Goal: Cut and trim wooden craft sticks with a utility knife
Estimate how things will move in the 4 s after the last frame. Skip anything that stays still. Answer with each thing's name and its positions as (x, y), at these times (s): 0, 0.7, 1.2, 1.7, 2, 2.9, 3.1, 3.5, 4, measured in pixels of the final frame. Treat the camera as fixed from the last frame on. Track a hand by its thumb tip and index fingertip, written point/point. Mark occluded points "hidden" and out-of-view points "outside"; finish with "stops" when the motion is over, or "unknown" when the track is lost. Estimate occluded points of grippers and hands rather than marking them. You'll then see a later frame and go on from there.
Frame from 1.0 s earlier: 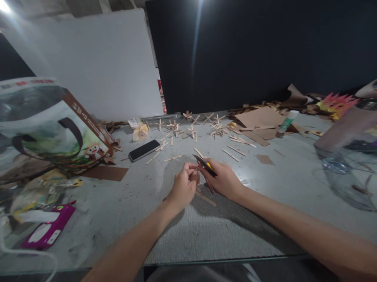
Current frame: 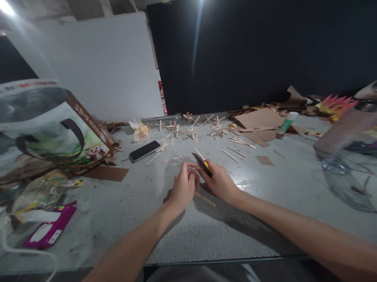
yellow and black utility knife: (207, 168) (208, 168) (209, 165) (205, 170) (205, 170) (205, 171) (206, 171) (211, 158) (198, 173)
wooden craft stick: (193, 168) (189, 164) (180, 159) (183, 158) (183, 158) (184, 159) (184, 160) (194, 188) (192, 188)
left hand: (194, 171)/(195, 169) (189, 161)/(190, 163) (182, 158)/(181, 163) (184, 160)/(184, 163) (184, 160)/(183, 164) (184, 159)/(183, 165) (183, 160)/(184, 165) (188, 179)/(188, 183) (189, 183)/(185, 175)
right hand: (198, 169)/(200, 172) (196, 169)/(200, 173) (201, 166)/(200, 168) (198, 172)/(200, 178) (198, 173)/(203, 180) (198, 173)/(205, 180) (198, 172)/(205, 180) (203, 162)/(210, 168) (198, 176)/(202, 172)

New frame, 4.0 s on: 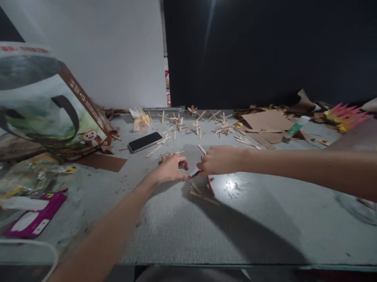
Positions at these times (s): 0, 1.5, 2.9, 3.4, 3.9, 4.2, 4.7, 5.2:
yellow and black utility knife: (201, 170) (198, 173) (193, 177) (208, 173) (208, 176) (209, 174) (216, 165) (219, 170)
wooden craft stick: (194, 185) (194, 185) (193, 186) (203, 182) (204, 182) (203, 182) (204, 181) (205, 179)
left hand: (190, 180)/(187, 171) (191, 179)/(186, 171) (191, 177)/(186, 169) (189, 163)/(190, 163) (207, 187)/(205, 173) (199, 175)/(201, 162) (205, 187)/(205, 171) (213, 194)/(208, 177)
right hand: (202, 173)/(205, 169) (199, 175)/(204, 171) (201, 176)/(201, 173) (217, 174)/(217, 174) (215, 175)/(214, 177) (213, 176)/(217, 177) (222, 166)/(212, 165) (220, 174)/(211, 176)

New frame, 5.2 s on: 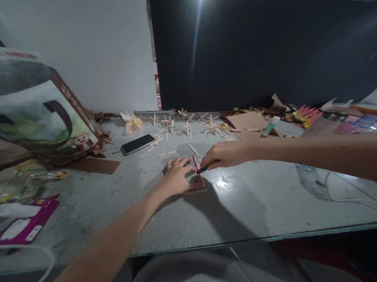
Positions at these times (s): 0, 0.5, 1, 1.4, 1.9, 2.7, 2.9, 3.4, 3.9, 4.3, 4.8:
left hand: (204, 188)/(199, 173) (203, 187)/(199, 171) (203, 188)/(199, 171) (204, 188)/(200, 171) (204, 188)/(200, 171) (204, 188)/(199, 171) (204, 188)/(200, 171) (204, 188)/(200, 172) (203, 188)/(199, 173) (181, 173)/(191, 158) (179, 161)/(185, 162)

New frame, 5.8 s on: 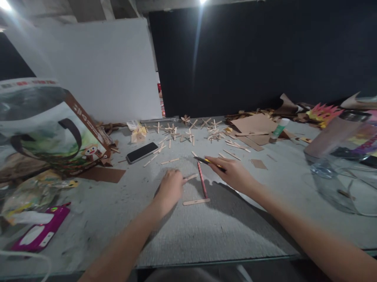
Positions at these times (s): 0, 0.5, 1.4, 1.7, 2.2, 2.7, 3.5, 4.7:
yellow and black utility knife: (213, 164) (208, 169) (205, 174) stops
wooden craft stick: (190, 178) (176, 155) (184, 157) (185, 159) (186, 161) (185, 157) stops
left hand: (181, 179)/(182, 183) (181, 158)/(184, 168) (184, 166)/(188, 170) (181, 170)/(187, 171) (181, 172)/(187, 172) (183, 166)/(187, 170) (183, 160)/(187, 169) (187, 164)/(183, 166)
right hand: (210, 165)/(202, 159) (206, 170)/(198, 162) (205, 175)/(195, 161) (203, 177)/(193, 162) (201, 175)/(191, 166) (200, 169)/(192, 164) (204, 173)/(196, 163) (200, 175)/(197, 179)

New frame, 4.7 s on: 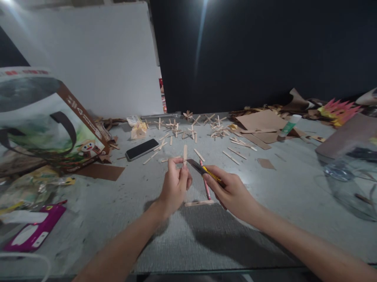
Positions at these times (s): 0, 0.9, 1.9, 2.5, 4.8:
yellow and black utility knife: (209, 174) (209, 174) (216, 182) (211, 182) hidden
wooden craft stick: (185, 157) (185, 157) (196, 187) stops
left hand: (189, 163)/(184, 164) (189, 164)/(185, 165) (195, 196)/(198, 181) (196, 197)/(198, 182) (198, 199)/(198, 183)
right hand: (204, 175)/(200, 180) (203, 175)/(204, 184) (210, 182)/(217, 187) (208, 184)/(212, 186) unknown

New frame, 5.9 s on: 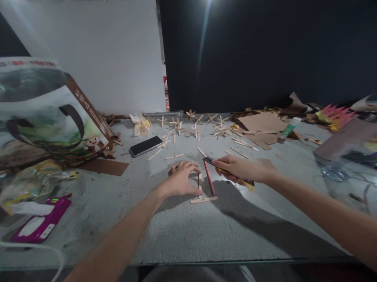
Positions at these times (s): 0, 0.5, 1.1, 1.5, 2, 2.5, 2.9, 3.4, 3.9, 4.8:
yellow and black utility knife: (226, 172) (219, 176) (219, 176) (218, 177) (215, 179) (215, 180) (221, 179) (222, 177) (219, 183) (221, 183)
wooden craft stick: (200, 183) (199, 167) (199, 164) (198, 165) (199, 167) (200, 169) (200, 167) (201, 163) (200, 164) (200, 161)
left hand: (202, 196)/(202, 176) (203, 173)/(196, 158) (205, 170)/(193, 154) (205, 170)/(197, 158) (201, 174)/(202, 167) (201, 175)/(205, 168) (204, 173)/(203, 165) (204, 165)/(203, 169) (201, 162)/(200, 175) (201, 160)/(199, 174)
right hand: (209, 162)/(221, 172) (213, 176)/(209, 178) (212, 177)/(209, 180) (214, 178)/(209, 179) (216, 187)/(208, 180) (215, 183)/(209, 183) (213, 177)/(212, 185) (213, 172)/(213, 182) (210, 172)/(208, 180) (209, 171)/(206, 178)

